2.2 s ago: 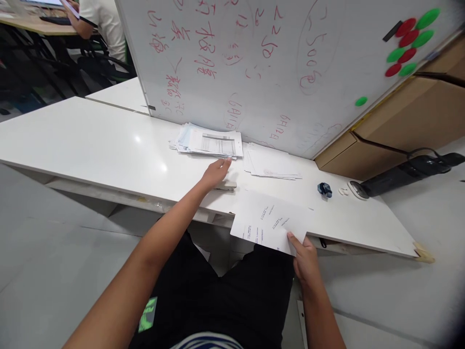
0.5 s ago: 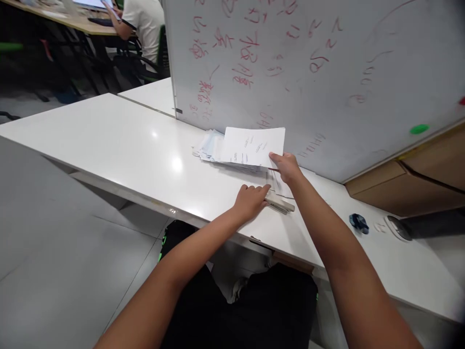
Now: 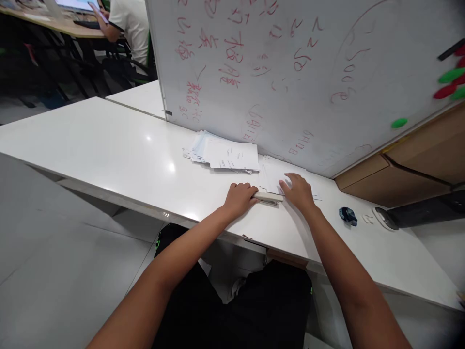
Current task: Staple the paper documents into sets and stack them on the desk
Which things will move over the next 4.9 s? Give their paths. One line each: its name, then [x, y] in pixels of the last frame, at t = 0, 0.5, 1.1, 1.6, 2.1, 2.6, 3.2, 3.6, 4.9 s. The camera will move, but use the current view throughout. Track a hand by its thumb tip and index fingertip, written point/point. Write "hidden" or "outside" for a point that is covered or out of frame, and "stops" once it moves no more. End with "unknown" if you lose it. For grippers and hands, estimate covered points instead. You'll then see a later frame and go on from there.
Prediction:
beige stapler: [267, 198] [268, 201] [222, 191] [221, 186] [220, 186] [219, 186] stops
white paper set with red corner stamp: hidden [287, 177] [287, 177] [287, 177] [291, 182] [289, 180] [286, 178] [285, 171] [271, 232]
left hand: [257, 199]/[256, 193] [260, 201]/[260, 195] [215, 199]/[208, 195] [218, 192]/[213, 185] [217, 194]/[212, 188] [216, 194]/[211, 188] [213, 192]/[206, 189] [212, 192]/[207, 187] [263, 244]/[263, 240]
right hand: [282, 181]/[284, 174] [286, 195]/[283, 186] [288, 193]/[285, 190] [281, 189]/[288, 185] [270, 184]/[282, 180] [273, 186]/[279, 180] [293, 193]/[292, 192] [293, 184]/[287, 186] [277, 257]/[313, 250]

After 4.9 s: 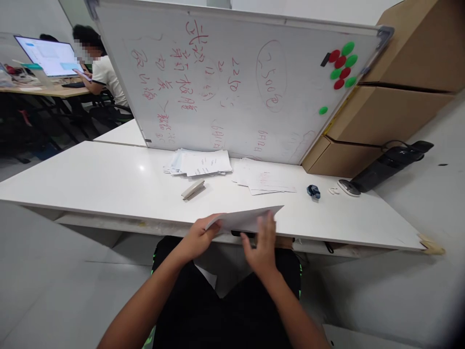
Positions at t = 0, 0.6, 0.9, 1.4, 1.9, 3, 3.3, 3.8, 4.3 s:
white paper set with red corner stamp: [245, 218] [238, 206] [238, 217] [242, 222] [245, 224] [245, 219] [245, 227] [246, 225] [243, 212]
left hand: [222, 220]/[228, 221] [217, 201]/[218, 201] [216, 206]/[214, 197] [231, 217]/[230, 209] [238, 230]/[238, 222] [225, 215]/[221, 220] [238, 231]/[237, 225] [246, 244]/[248, 233] [225, 211]/[226, 213]
right hand: [245, 234]/[261, 216] [263, 214]/[259, 214] [257, 228]/[255, 233] [258, 247]/[246, 250] [257, 241]/[253, 250] [260, 244]/[256, 256] [258, 244]/[253, 252] [255, 241]/[254, 253] [268, 223]/[273, 215]

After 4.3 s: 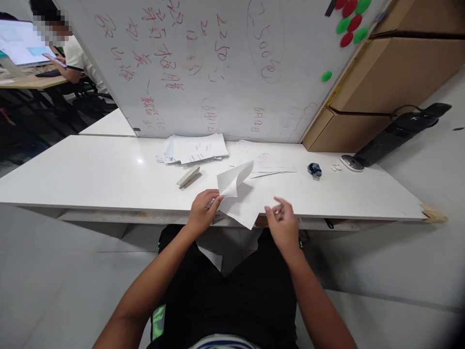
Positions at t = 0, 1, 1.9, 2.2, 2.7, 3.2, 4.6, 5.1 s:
white paper set with red corner stamp: [239, 197] [240, 202] [236, 219] [232, 222] [226, 214] [234, 160] [229, 174] [229, 179]
left hand: [221, 197]/[222, 199] [230, 205]/[230, 207] [232, 240]/[237, 234] [203, 228]/[197, 219] [207, 228]/[212, 221] [221, 170]/[222, 170] [190, 171]/[191, 177] [192, 173]/[191, 177]
right hand: [266, 206]/[271, 197] [260, 166]/[263, 158] [258, 223]/[252, 221] [253, 233]/[251, 225] [249, 227]/[253, 208] [240, 165]/[240, 165] [246, 178]/[245, 173] [244, 179]/[245, 174]

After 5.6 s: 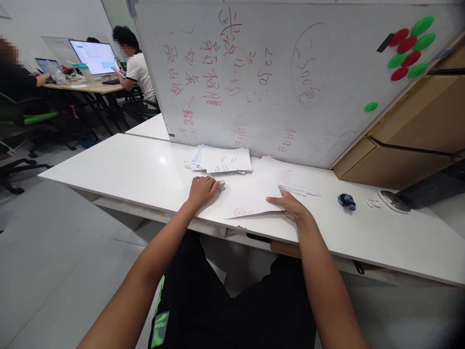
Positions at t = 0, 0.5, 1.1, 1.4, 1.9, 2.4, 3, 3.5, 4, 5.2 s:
left hand: [218, 182]/[216, 187] [218, 183]/[216, 187] [218, 182]/[218, 186] [223, 170]/[221, 177] [227, 177]/[227, 176] [227, 177]/[226, 178] [230, 177]/[228, 179] [228, 180]/[227, 181] [226, 166]/[223, 176] [221, 194]/[215, 189]
right hand: [267, 199]/[266, 193] [269, 196]/[266, 188] [272, 196]/[268, 188] [273, 196]/[268, 188] [273, 196]/[269, 187] [273, 195]/[269, 188] [273, 196]/[269, 188] [271, 196]/[268, 187] [277, 193]/[275, 188] unknown

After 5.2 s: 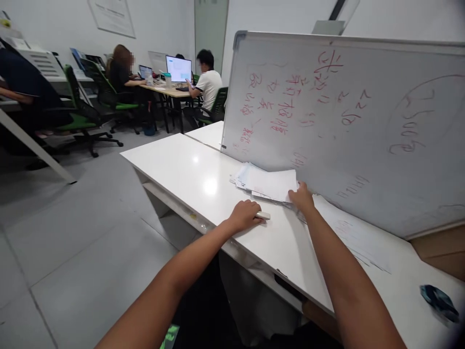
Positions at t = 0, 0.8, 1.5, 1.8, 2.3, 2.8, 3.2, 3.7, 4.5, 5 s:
beige stapler: [260, 215] [266, 208] [269, 209] [270, 208] [269, 206] [269, 206] [266, 205] [260, 206] stops
white paper set with red markings: hidden [337, 222] [337, 222] [337, 222] [339, 223] [345, 227] [335, 245] [309, 289] [302, 299] [301, 303]
left hand: [262, 220]/[256, 213] [271, 212]/[264, 210] [275, 211]/[270, 205] [275, 211]/[270, 205] [274, 211]/[268, 206] [274, 211]/[268, 206] [272, 208]/[268, 204] [293, 288]/[298, 267] [306, 348]/[311, 303] [297, 293]/[307, 280]

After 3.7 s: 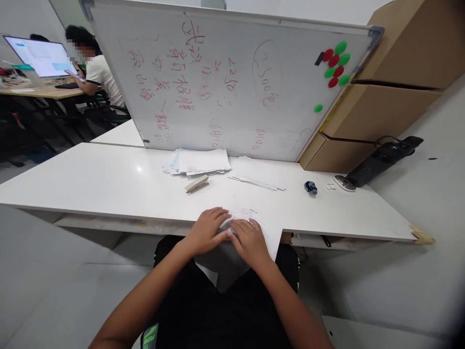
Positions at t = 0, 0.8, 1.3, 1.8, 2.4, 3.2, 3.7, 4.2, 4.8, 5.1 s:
white paper set with red markings: [249, 226] [247, 236] [248, 238] [240, 231] [240, 227] [236, 218] [236, 229] [231, 244] [231, 179] [236, 180]
left hand: [230, 230]/[232, 215] [246, 262]/[245, 233] [235, 232]/[240, 220] [245, 248]/[248, 228] [256, 263]/[255, 238] [218, 222]/[205, 200] [233, 252]/[234, 237] [210, 238]/[215, 235] [221, 185]/[221, 183] [219, 185]/[219, 184]
right hand: [232, 233]/[228, 227] [266, 252]/[260, 251] [264, 251]/[257, 250] [264, 253]/[261, 262] [257, 252]/[254, 255] [262, 247]/[263, 261] [268, 242]/[257, 242] [254, 246]/[250, 236] [245, 187]/[244, 187] [248, 187]/[249, 183]

